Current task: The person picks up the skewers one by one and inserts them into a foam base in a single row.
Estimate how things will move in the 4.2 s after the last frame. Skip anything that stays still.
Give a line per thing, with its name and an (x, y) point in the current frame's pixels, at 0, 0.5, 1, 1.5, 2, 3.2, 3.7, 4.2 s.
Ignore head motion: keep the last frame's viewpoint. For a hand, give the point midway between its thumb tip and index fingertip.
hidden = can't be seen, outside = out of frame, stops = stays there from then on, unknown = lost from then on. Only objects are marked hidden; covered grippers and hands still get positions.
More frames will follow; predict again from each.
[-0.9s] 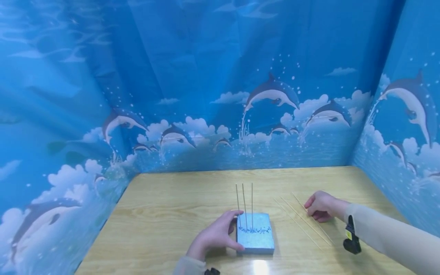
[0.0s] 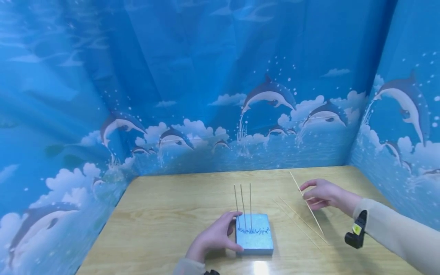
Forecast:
thin bamboo skewer: (307, 203) (295, 185) (283, 181) (267, 200) (259, 206) stops
right hand: (302, 196) (291, 180) (283, 184) (265, 199) (258, 204) (258, 207) (258, 208) (265, 206)

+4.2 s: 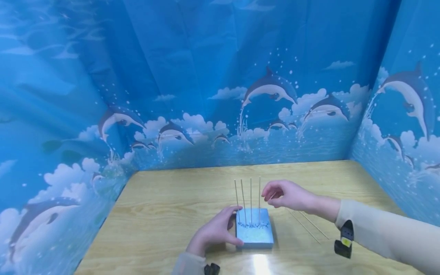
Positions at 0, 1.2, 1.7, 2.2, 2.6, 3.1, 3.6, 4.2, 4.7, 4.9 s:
thin bamboo skewer: (305, 216) (305, 216) (305, 216) (302, 213) (302, 212) (302, 213) (304, 209) (289, 184) (279, 179) (275, 185)
right hand: (265, 201) (297, 203) (299, 208) (298, 211) (300, 212) (301, 212) (298, 202) (287, 182) (278, 187) (274, 193)

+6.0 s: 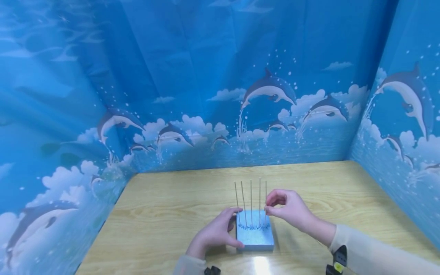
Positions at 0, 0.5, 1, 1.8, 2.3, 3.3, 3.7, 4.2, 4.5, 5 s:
right hand: (265, 208) (264, 208) (265, 209) (274, 193) (287, 189) (297, 207) (297, 211) (298, 217) (297, 219) (298, 220)

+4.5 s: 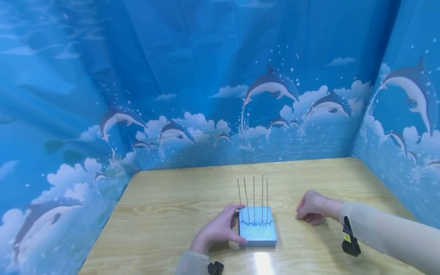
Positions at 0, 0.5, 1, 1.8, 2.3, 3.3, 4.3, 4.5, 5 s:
thin bamboo skewer: (301, 218) (302, 218) (302, 217) (296, 191) (294, 171) (274, 198) stops
right hand: (299, 216) (300, 217) (300, 217) (296, 193) (291, 184) (273, 204) (271, 208) stops

